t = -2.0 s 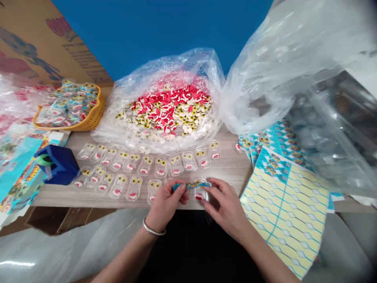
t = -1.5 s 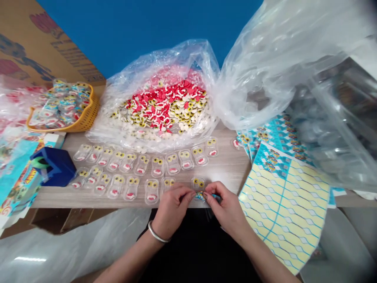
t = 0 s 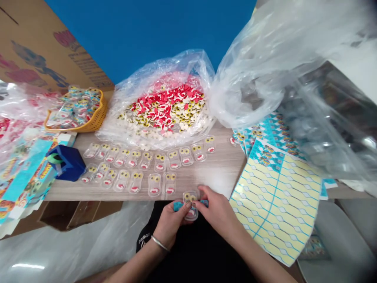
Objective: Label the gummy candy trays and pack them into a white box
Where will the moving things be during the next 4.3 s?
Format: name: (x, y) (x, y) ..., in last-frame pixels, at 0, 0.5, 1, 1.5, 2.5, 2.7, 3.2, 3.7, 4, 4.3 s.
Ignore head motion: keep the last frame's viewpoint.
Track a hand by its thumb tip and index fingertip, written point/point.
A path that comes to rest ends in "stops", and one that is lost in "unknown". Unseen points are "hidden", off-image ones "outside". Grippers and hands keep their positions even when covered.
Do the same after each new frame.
clear gummy candy tray: (190, 207) (216, 205) (219, 187) (226, 185) (234, 159) (235, 155) stops
blue cartoon label sticker: (190, 206) (214, 202) (216, 185) (224, 186) (234, 159) (235, 155) stops
blue cartoon label sticker: hidden hidden hidden hidden hidden hidden hidden (274, 171) (276, 167) (307, 170)
yellow label backing sheet: (277, 200) (277, 200) (277, 200) (277, 200) (277, 200) (278, 204) (293, 212) (293, 211) (283, 209) (271, 210)
left hand: (193, 202)/(191, 206) (222, 206)/(223, 206) (227, 183)/(219, 181) (228, 180)/(223, 181) (249, 158)/(251, 148) (255, 167)/(255, 155) (268, 173)/(264, 171) (274, 175)/(269, 172) (260, 172)/(259, 168) (263, 181)/(268, 180)
right hand: (198, 202)/(197, 193) (223, 207)/(217, 205) (232, 182)/(226, 183) (237, 182)/(232, 185) (269, 178)/(272, 171) (272, 187)/(275, 180) (273, 170)/(267, 167) (277, 170)/(270, 172) (284, 167)/(275, 173) (316, 173)/(306, 174)

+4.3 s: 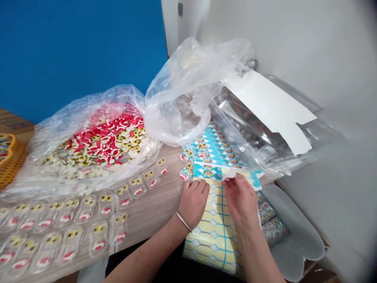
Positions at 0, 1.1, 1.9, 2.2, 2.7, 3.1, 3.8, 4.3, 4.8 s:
clear gummy candy tray: (120, 229) (135, 226) (147, 220) stops
blue cartoon label sticker: (230, 174) (78, 223) (140, 237) (139, 227) (140, 237) (140, 228) (145, 230) (147, 221) (148, 221)
yellow label backing sheet: (219, 219) (238, 213) stops
left hand: (208, 192)/(213, 189) (59, 239)/(67, 240) (131, 236)/(135, 243) (131, 228)/(135, 232) (131, 236)/(134, 240) (132, 226)/(134, 230) (136, 228)/(137, 235) (139, 219)/(138, 228) (142, 216)/(139, 225)
right hand: (235, 175)/(232, 177) (132, 238)/(125, 225) (148, 230)/(150, 222) (154, 220)/(152, 215) (149, 229)/(150, 216) (151, 225)/(149, 232) (153, 226)/(155, 234) (154, 218)/(160, 227) (155, 216)/(160, 225)

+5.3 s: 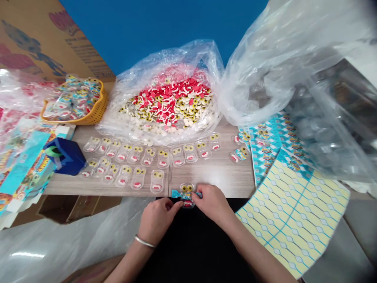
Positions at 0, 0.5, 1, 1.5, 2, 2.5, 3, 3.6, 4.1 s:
clear gummy candy tray: (187, 196) (184, 198) (220, 195) (224, 176) (238, 178) (232, 179) (226, 175) hidden hidden
blue cartoon label sticker: (186, 196) (184, 197) (220, 192) (224, 177) (238, 178) (233, 180) (228, 175) hidden hidden
left hand: (182, 200)/(175, 208) (187, 197)/(187, 200) (228, 195)/(226, 197) (236, 179)/(222, 174) (231, 173)/(221, 173) (236, 175)/(232, 172) (235, 171)/(230, 169) (275, 174)/(276, 163) (287, 168)/(283, 161)
right hand: (195, 193)/(197, 199) (196, 195)/(202, 199) (228, 193)/(223, 194) (232, 174)/(233, 180) (247, 180)/(240, 181) (240, 180)/(233, 185) (233, 175)/(230, 177) (296, 172)/(293, 168) (301, 180)/(299, 174)

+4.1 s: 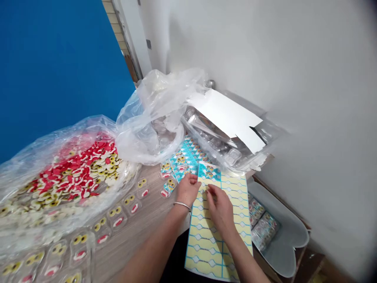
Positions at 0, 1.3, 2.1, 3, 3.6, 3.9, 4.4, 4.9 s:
clear gummy candy tray: (143, 189) (143, 189) (140, 191) (141, 227) (148, 223) (150, 225) outside (129, 269)
blue cartoon label sticker: hidden (189, 182) (100, 214) (142, 239) (148, 225) (149, 226) outside (128, 268)
yellow label backing sheet: (219, 220) (202, 234) (203, 221) stops
left hand: (202, 184)/(197, 179) (192, 199)/(197, 196) (98, 219)/(102, 221) (138, 236)/(138, 244) (143, 223)/(142, 226) (143, 226)/(136, 225) outside (119, 269)/(129, 265)
right hand: (208, 191)/(207, 186) (199, 181)/(199, 185) (137, 192)/(133, 190) (151, 226)/(149, 220) (155, 217)/(155, 217) (157, 218)/(155, 213) (136, 271)/(134, 266) (134, 260)/(144, 262)

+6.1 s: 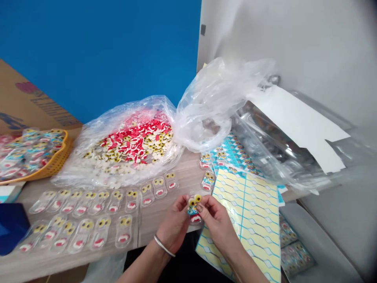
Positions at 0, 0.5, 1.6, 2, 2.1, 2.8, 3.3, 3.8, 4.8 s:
clear gummy candy tray: (195, 210) (194, 167) (191, 169) stops
blue cartoon label sticker: (194, 210) (193, 168) stops
blue cartoon label sticker: hidden (235, 168) (240, 196) (239, 192) (238, 190) (263, 187) (259, 195) (224, 199) (185, 175)
yellow label backing sheet: (243, 224) (243, 224) (273, 254) (260, 252) (252, 249) (237, 236) (237, 224) (237, 224) (234, 232)
left hand: (197, 204)/(196, 202) (197, 168)/(192, 160) (242, 203)/(243, 200) (234, 203)/(235, 199) (227, 201)/(228, 195) (224, 201)/(226, 199) (234, 183)/(236, 194) (227, 189)/(222, 197) (183, 171)/(178, 171)
right hand: (198, 205)/(198, 210) (224, 184)/(224, 176) (243, 198)/(238, 193) (241, 193)/(237, 195) (242, 190)/(239, 192) (282, 188)/(285, 189) (266, 199)/(266, 198) (238, 206)/(228, 198) (241, 190)/(241, 189)

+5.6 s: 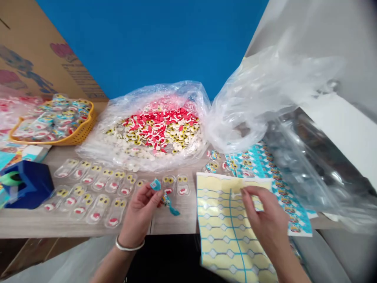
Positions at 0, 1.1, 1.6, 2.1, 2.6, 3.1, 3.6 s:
clear gummy candy tray: (183, 185) (183, 185) (183, 185) (183, 185) (183, 186) (193, 205) (193, 205)
blue cartoon label sticker: (165, 198) hidden hidden (245, 269) (159, 234) (187, 211) (196, 225)
yellow label backing sheet: (234, 226) outside outside hidden hidden hidden hidden
right hand: (243, 193)/(243, 192) outside unknown

